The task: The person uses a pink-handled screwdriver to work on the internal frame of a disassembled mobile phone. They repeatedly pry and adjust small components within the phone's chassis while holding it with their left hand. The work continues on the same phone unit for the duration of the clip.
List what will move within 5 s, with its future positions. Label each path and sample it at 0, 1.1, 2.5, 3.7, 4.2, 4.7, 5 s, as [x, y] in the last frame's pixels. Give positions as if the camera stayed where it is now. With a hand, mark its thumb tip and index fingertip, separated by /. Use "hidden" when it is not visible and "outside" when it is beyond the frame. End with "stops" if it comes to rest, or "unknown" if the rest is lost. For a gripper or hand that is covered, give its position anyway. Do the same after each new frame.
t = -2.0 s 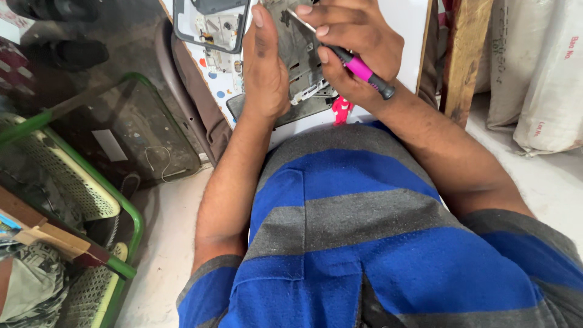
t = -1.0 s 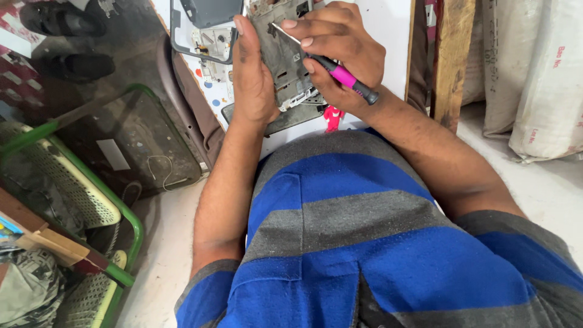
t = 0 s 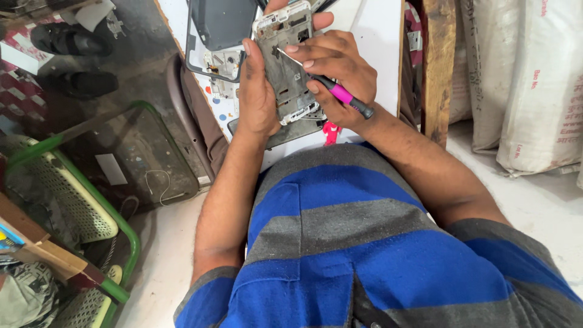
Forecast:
pink and black screwdriver: [334, 88] [334, 91] [321, 96] [322, 76] stops
left hand: [241, 45]/[287, 9] [239, 45]/outside [247, 49]/outside [236, 35]/outside [237, 33]/outside [236, 37]/outside [234, 37]/outside
right hand: [310, 82]/[311, 68] [307, 82]/[310, 70] [292, 79]/[298, 75] [296, 69]/[296, 60] [299, 68]/[297, 59] [297, 71]/[294, 59] [297, 84]/[294, 55]

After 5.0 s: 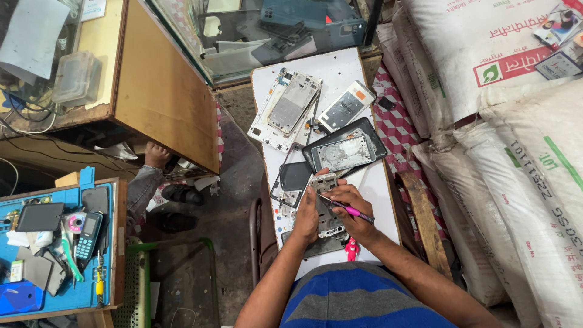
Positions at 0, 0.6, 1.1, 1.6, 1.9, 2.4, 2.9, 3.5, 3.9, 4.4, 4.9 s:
pink and black screwdriver: [348, 209] [347, 209] [342, 218] [340, 226] [339, 224] [339, 228] stops
white-edged metal phone chassis: [325, 206] [326, 206] [323, 209] [320, 213] stops
left hand: [306, 186]/[328, 170] [305, 186]/[327, 171] [309, 185]/[328, 173] [305, 194]/[328, 181] [301, 192]/[326, 181] [298, 195]/[324, 187] stops
right hand: [334, 211]/[333, 199] [331, 207]/[332, 200] [325, 210]/[328, 204] [323, 214]/[326, 208] [322, 214]/[324, 206] [322, 218]/[323, 211] stops

